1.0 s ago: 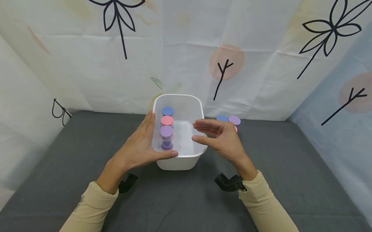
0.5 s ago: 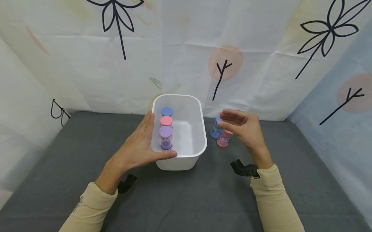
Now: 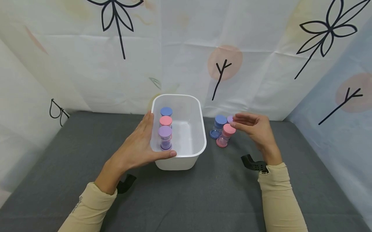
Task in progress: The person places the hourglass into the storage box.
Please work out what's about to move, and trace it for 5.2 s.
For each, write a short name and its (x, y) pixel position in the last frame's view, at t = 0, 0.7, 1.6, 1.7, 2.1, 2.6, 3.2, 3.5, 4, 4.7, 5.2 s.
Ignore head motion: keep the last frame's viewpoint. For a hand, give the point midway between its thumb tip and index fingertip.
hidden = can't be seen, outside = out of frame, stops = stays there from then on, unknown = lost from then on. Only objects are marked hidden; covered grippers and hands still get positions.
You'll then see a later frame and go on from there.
pink hourglass: (226, 135) (226, 135) (224, 135) (224, 135) (224, 136) (225, 136) (226, 134) (228, 131) (232, 125) (224, 127) (209, 131)
right hand: (233, 120) (237, 125) (227, 132) (226, 132) (224, 131) (225, 131) (227, 128) (229, 125) (234, 119) (229, 122) (213, 127)

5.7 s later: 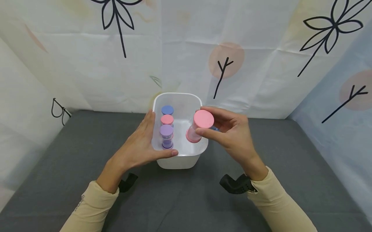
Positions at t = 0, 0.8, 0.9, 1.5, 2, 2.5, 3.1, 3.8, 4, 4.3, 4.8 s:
pink hourglass: (199, 126) (175, 140) (174, 141) (170, 145) (172, 146) (170, 145) (168, 145) stops
right hand: (198, 122) (166, 137) (166, 139) (169, 148) (169, 150) (171, 151) (168, 148) (168, 149) (169, 147) (168, 145) (171, 132)

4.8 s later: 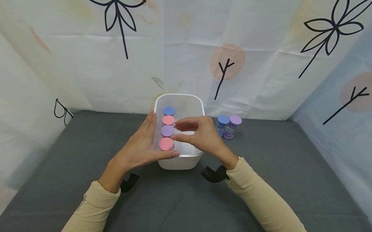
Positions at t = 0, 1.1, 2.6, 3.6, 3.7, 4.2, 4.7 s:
right hand: (172, 132) (210, 119) (239, 113) (234, 120) (234, 120) (234, 120) (240, 115)

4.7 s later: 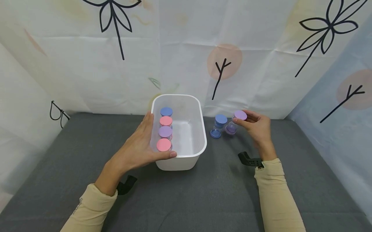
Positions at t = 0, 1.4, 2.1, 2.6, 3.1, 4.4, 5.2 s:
purple hourglass: (235, 123) (230, 114) (207, 122) (191, 130) (184, 133) (179, 143) (178, 144)
right hand: (237, 115) (235, 107) (211, 118) (190, 125) (179, 130) (174, 141) (174, 143)

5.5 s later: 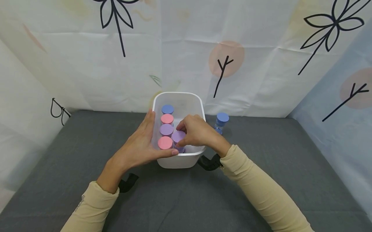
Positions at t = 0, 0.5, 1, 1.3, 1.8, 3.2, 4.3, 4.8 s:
right hand: (175, 141) (175, 143) (174, 133) (177, 128) (191, 125) (223, 112) (220, 118) (220, 115)

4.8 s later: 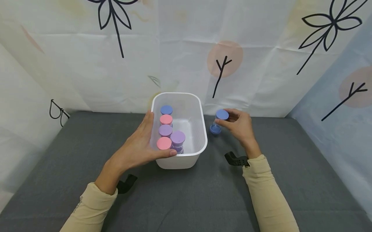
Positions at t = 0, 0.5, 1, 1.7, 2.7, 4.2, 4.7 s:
blue hourglass: (219, 122) (221, 116) (225, 111) (213, 110) (185, 113) (181, 121) (180, 121)
right hand: (219, 116) (223, 109) (227, 105) (216, 105) (183, 106) (177, 115) (177, 119)

